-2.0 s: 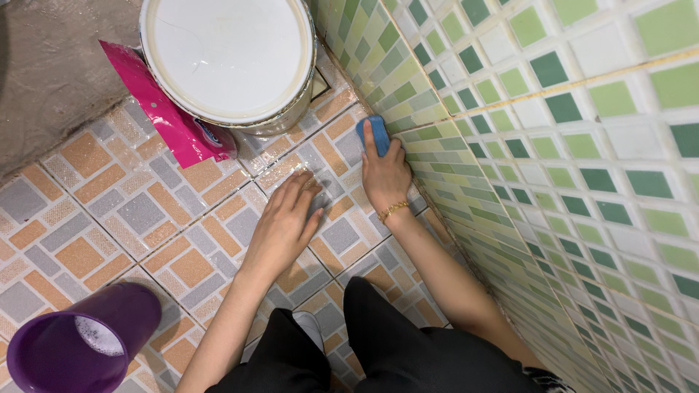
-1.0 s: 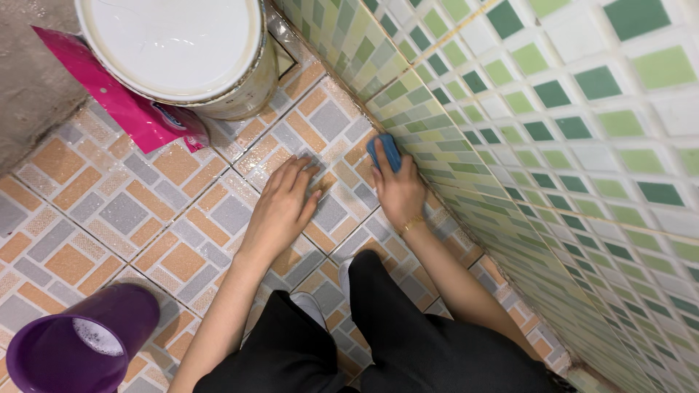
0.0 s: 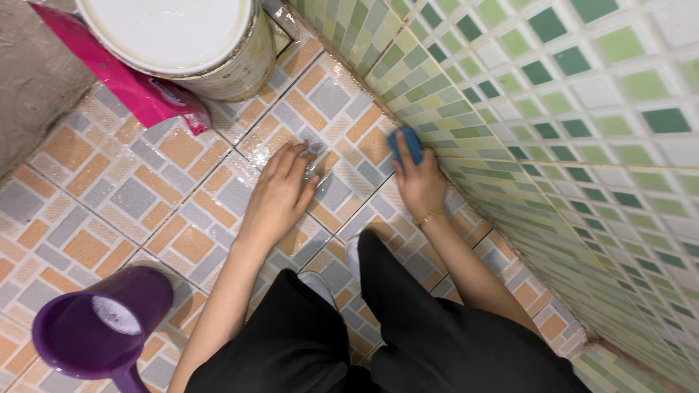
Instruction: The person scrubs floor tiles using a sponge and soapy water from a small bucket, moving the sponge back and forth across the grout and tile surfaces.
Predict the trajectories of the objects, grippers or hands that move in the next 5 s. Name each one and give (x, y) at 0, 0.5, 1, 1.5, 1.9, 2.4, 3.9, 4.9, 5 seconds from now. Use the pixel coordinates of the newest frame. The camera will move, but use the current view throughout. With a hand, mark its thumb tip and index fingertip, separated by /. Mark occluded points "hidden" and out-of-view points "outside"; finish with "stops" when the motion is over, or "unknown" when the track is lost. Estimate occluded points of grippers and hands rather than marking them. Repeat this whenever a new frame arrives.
blue scrubbing sponge: (405, 146) (400, 145) (376, 172) (363, 175) (363, 153) (367, 143) (357, 119) (339, 106) (335, 106)
left hand: (319, 179)/(311, 158) (328, 182)/(324, 156) (337, 178)/(333, 153) (324, 180)/(320, 157) (317, 182)/(313, 157) (314, 180)/(309, 155) (299, 178)/(292, 154) (289, 178)/(280, 153) (289, 179)/(278, 153)
right hand: (395, 163)/(399, 134) (390, 162)/(394, 132) (371, 191)/(365, 163) (360, 196)/(352, 167) (358, 173)/(353, 143) (360, 162)/(357, 132) (348, 141)/(346, 106) (336, 133)/(325, 100) (331, 128)/(320, 93)

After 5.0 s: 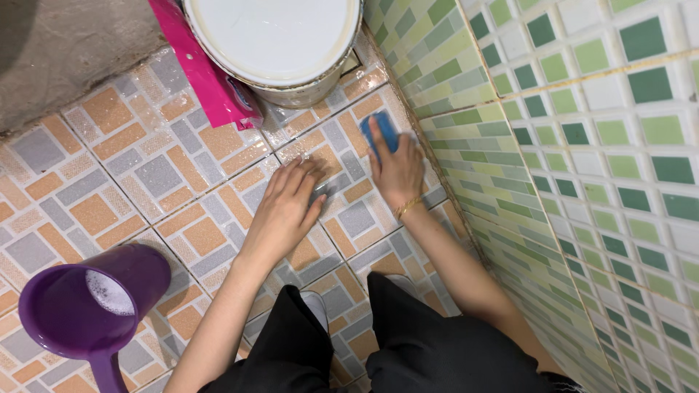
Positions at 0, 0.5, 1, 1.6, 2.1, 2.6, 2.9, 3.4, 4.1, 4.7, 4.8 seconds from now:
blue scrubbing sponge: (380, 133) (364, 131) (372, 137) (338, 138) (340, 134) (299, 143) (300, 181) (305, 191) (325, 176) (346, 186) (347, 190)
left hand: (325, 199)/(320, 170) (321, 199)/(316, 174) (319, 196)/(312, 171) (301, 201)/(292, 177) (288, 206)/(278, 181) (273, 211)/(265, 186) (267, 214)/(257, 188) (268, 215)/(260, 190) (290, 220)/(282, 197) (300, 229)/(293, 202) (301, 230)/(294, 204)
right hand: (369, 152)/(370, 118) (356, 152)/(353, 120) (363, 156)/(362, 124) (336, 156)/(327, 126) (333, 152)/(327, 121) (301, 168)/(287, 138) (300, 198)/(283, 172) (303, 204)/(288, 181) (325, 192)/(310, 167) (342, 205)/(330, 183) (344, 207)/(333, 185)

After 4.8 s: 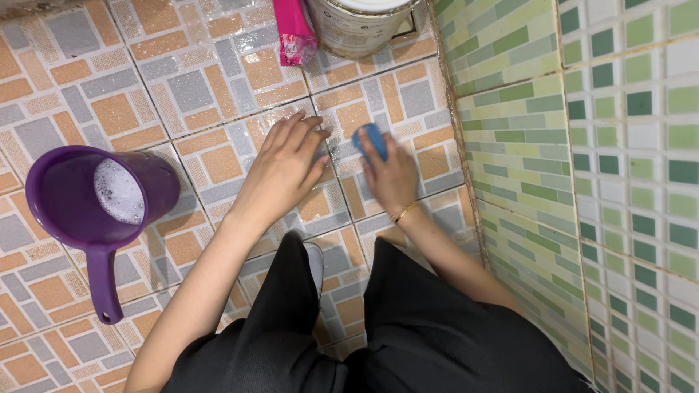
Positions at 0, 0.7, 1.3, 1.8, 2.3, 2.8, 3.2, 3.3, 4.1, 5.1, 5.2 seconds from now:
blue scrubbing sponge: (370, 143) (345, 164) (339, 178) (365, 166) (359, 176) (355, 182) (384, 170) (369, 179) (389, 182) (387, 186) (392, 180)
left hand: (326, 160)/(324, 133) (326, 159)/(323, 132) (321, 166)/(317, 139) (346, 167)/(345, 139) (344, 176)/(342, 147) (321, 189)/(320, 161) (347, 187)/(345, 161) (349, 186)/(347, 161) (342, 187)/(339, 163) (356, 196)/(357, 170) (355, 197)/(356, 170)
right hand: (363, 162)/(359, 133) (346, 179)/(340, 151) (339, 191)/(331, 167) (358, 183)/(355, 155) (353, 195)/(346, 169) (345, 199)/(344, 173) (370, 186)/(376, 160) (357, 196)/(359, 172) (382, 197)/(383, 171) (377, 201)/(379, 176) (378, 196)/(382, 170)

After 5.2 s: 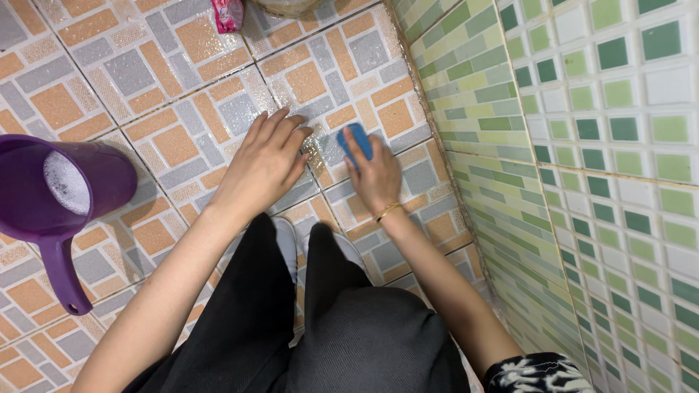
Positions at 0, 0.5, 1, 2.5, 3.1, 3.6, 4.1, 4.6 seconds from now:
blue scrubbing sponge: (355, 143) (341, 126) (328, 125) (335, 180) (364, 165) (379, 156) (379, 154) (398, 153)
left hand: (307, 157)/(306, 130) (295, 150)/(293, 123) (279, 157)/(270, 131) (303, 173)/(299, 144) (318, 163)/(316, 134) (325, 156)/(323, 128) (330, 152)/(329, 123) (330, 149)/(329, 121)
right hand: (344, 162)/(342, 133) (331, 147)/(328, 115) (319, 143)/(317, 112) (328, 198)/(321, 174) (355, 179)/(355, 152) (366, 168)/(371, 140) (367, 168)/(373, 138) (386, 163)/(396, 133)

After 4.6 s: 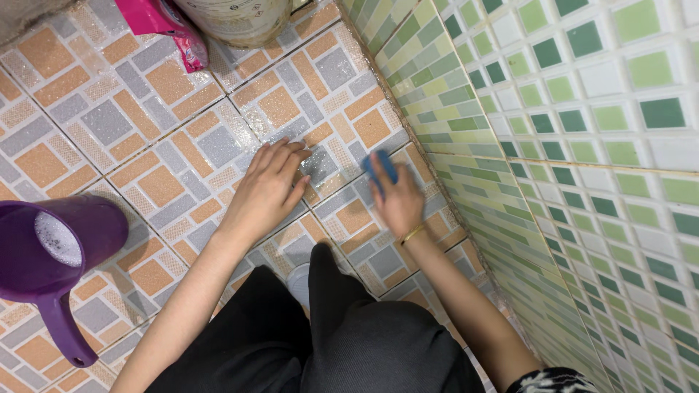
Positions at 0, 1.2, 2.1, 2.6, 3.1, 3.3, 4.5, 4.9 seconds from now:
blue scrubbing sponge: (380, 169) (400, 150) (403, 140) (350, 130) (349, 125) (359, 121) (381, 120) (370, 85)
left hand: (308, 179)/(305, 152) (306, 174)/(302, 149) (305, 176)/(300, 151) (302, 176)/(300, 153) (297, 176)/(295, 153) (296, 175)/(293, 150) (294, 170)/(291, 149) (292, 168)/(288, 146)
right hand: (370, 180)/(375, 151) (386, 163)/(397, 134) (387, 154)/(400, 124) (340, 145)/(344, 113) (338, 137)/(342, 105) (347, 135)/(354, 103) (368, 133)/(382, 101) (356, 102)/(372, 67)

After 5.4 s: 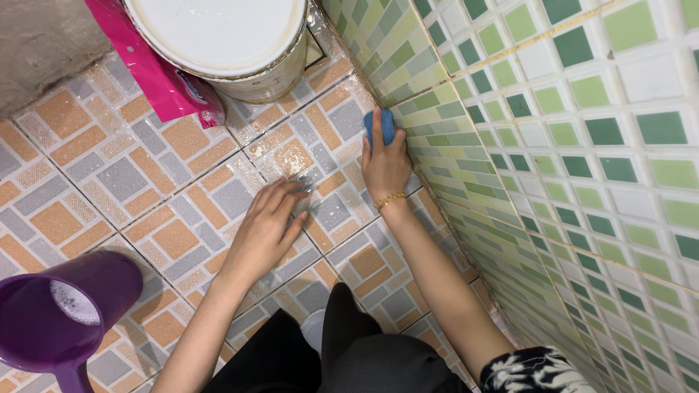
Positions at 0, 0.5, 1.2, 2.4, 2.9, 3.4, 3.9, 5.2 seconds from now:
blue scrubbing sponge: (379, 128) (367, 125) (350, 140) (289, 189) (278, 190) (279, 188) (247, 187) (260, 192)
left hand: (308, 216)/(302, 196) (304, 213)/(299, 192) (296, 214)/(290, 190) (269, 232)/(263, 211) (246, 254)/(234, 233) (232, 257)/(222, 237) (206, 264)/(201, 238) (203, 239)/(195, 218)
right hand: (365, 142)/(380, 110) (354, 139)/(364, 106) (339, 155)/(344, 123) (288, 207)/(273, 180) (274, 205)/(263, 178) (277, 203)/(264, 176) (250, 203)/(229, 178) (262, 208)/(240, 182)

